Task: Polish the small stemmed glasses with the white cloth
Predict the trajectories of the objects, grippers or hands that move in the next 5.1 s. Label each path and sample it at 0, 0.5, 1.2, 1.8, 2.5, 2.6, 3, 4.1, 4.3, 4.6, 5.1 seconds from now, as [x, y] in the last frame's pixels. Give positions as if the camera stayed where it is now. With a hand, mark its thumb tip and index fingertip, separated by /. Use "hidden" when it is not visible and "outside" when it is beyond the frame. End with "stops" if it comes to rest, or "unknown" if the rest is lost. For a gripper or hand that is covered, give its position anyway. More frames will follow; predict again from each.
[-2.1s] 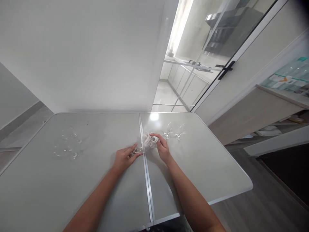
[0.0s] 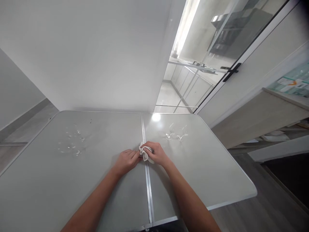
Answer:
white cloth: [146, 153] [144, 156] [148, 156] [142, 154] [152, 155] [151, 156] [145, 155] [136, 166] [134, 168] [147, 165] [142, 166]
small clear stemmed glass: [141, 152] [138, 144] [142, 151] [141, 149] [143, 150] [144, 148] [143, 145] [135, 145] stops
left hand: [140, 156]/[139, 157] [138, 149]/[135, 150] [141, 156]/[141, 152] [140, 148]/[140, 154] [142, 155]/[140, 151] [142, 152]/[140, 154] [141, 150]/[141, 154] [134, 147]/[136, 138] [134, 147]/[136, 138] [131, 148]/[139, 142] [131, 148]/[137, 140]
right hand: [144, 149]/[140, 149] [147, 144]/[141, 141] [145, 147]/[144, 149] [147, 145]/[147, 133] [152, 141]/[147, 142] [154, 139]/[146, 138] [151, 140]/[146, 135] [138, 152]/[138, 152] [137, 152]/[134, 148] [138, 156]/[135, 160] [138, 154]/[136, 149]

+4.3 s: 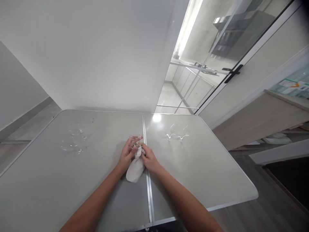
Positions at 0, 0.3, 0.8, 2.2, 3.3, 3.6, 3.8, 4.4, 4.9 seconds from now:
white cloth: [136, 167] [148, 165] [144, 165] [142, 152] [143, 145] [141, 148] [140, 150] [140, 149] [149, 153]
small clear stemmed glass: [137, 145] [138, 146] [137, 145] [132, 145] [126, 143] [127, 143] [128, 143] stops
left hand: [136, 146]/[137, 138] [133, 148]/[140, 141] [133, 147]/[139, 140] [137, 148]/[127, 139] [135, 144]/[128, 142] [135, 144]/[128, 142] [135, 144]/[129, 142] [134, 144]/[129, 141] [129, 140]/[126, 136]
right hand: [138, 152]/[136, 147] [139, 155]/[137, 159] [139, 154]/[137, 149] [148, 143]/[147, 144] [142, 148]/[141, 147] [142, 147]/[142, 148] [141, 147]/[141, 149] [142, 147]/[141, 148] [151, 144]/[147, 152]

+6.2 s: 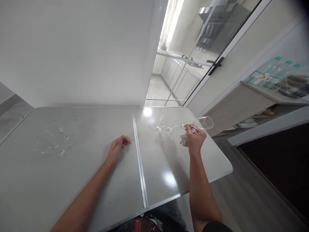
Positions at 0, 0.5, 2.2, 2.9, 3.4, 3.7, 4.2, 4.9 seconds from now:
white cloth: [185, 139] [184, 138] [103, 150] [135, 143] [133, 143] [135, 136] [137, 138] [140, 139]
small clear stemmed glass: [198, 125] [188, 125] [185, 125] stops
small clear stemmed glass: [53, 150] [53, 150] [99, 134] [121, 141] [112, 140] [118, 137] [124, 140] [129, 144]
left hand: [120, 137]/[129, 143] [123, 138]/[130, 144] [111, 133]/[118, 134] [129, 145]/[129, 140] [125, 139]/[119, 140] [126, 141]/[120, 136] [129, 144]/[127, 133] [136, 147]/[132, 137]
right hand: [187, 125]/[186, 126] [182, 127]/[183, 128] [98, 134]/[102, 136] [144, 129]/[138, 125] [137, 136]/[134, 138] [141, 132]/[140, 130] [136, 143]/[134, 135] [142, 141]/[137, 131]

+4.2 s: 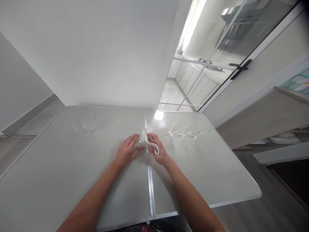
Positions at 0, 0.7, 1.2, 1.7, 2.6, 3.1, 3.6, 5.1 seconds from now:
white cloth: [149, 141] [152, 142] [151, 140] [150, 143] [150, 142] [149, 142] [159, 135] [150, 148]
small clear stemmed glass: [137, 142] [141, 146] [141, 145] [140, 145] [140, 146] [141, 146] [142, 141] [148, 146]
left hand: [141, 146]/[139, 135] [147, 149]/[144, 139] [147, 149]/[142, 138] [146, 150]/[143, 138] [146, 150]/[142, 139] [147, 150]/[143, 141] [144, 145]/[142, 145] [147, 151]/[144, 148]
right hand: [148, 146]/[146, 137] [154, 145]/[150, 134] [154, 139]/[148, 134] [150, 143]/[151, 146] [151, 143]/[154, 146] [149, 143]/[152, 147] [168, 132]/[164, 129] [154, 135]/[149, 139]

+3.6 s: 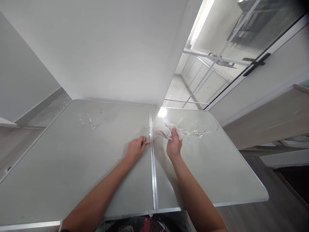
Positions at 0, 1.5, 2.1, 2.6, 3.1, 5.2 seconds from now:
white cloth: [164, 131] [155, 145] [148, 137] [151, 143] [145, 147] [154, 152]
small clear stemmed glass: [146, 137] [153, 143] [149, 143] [149, 140] [144, 137] [132, 135]
left hand: [148, 141]/[146, 141] [151, 147]/[148, 144] [146, 145]/[145, 148] [150, 145]/[148, 151] [144, 141]/[143, 147] [134, 134]/[131, 128]
right hand: [173, 129]/[170, 126] [160, 132]/[154, 135] [150, 142]/[145, 138] [162, 135]/[152, 132] [146, 143]/[143, 140] [157, 144]/[154, 144]

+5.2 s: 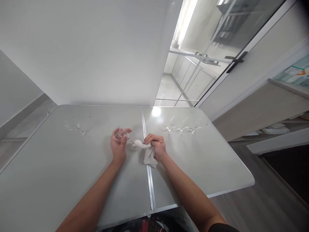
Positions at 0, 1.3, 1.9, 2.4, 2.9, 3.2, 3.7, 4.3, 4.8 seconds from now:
white cloth: [148, 152] [183, 155] [183, 155] [189, 177] [155, 154] [152, 132] [141, 137] [145, 142] [148, 138]
small clear stemmed glass: [124, 137] [188, 136] [186, 135] [181, 137] stops
small clear stemmed glass: [77, 128] [77, 128] [77, 128] [77, 128] [78, 130] [126, 133] [135, 140] [139, 146] [142, 144]
left hand: [126, 136]/[123, 131] [133, 138]/[138, 141] [126, 135]/[127, 134] [87, 130]/[67, 133] [87, 129]/[74, 126] [127, 136]/[121, 127] [137, 145]/[136, 137] [142, 153]/[142, 143] [143, 148]/[143, 140]
right hand: [151, 144]/[147, 144] [180, 138]/[180, 141] [179, 139]/[180, 140] [183, 165]/[175, 155] [166, 154]/[166, 154] [160, 137]/[163, 139] [149, 143]/[149, 134] [150, 148]/[144, 135] [152, 137]/[151, 128]

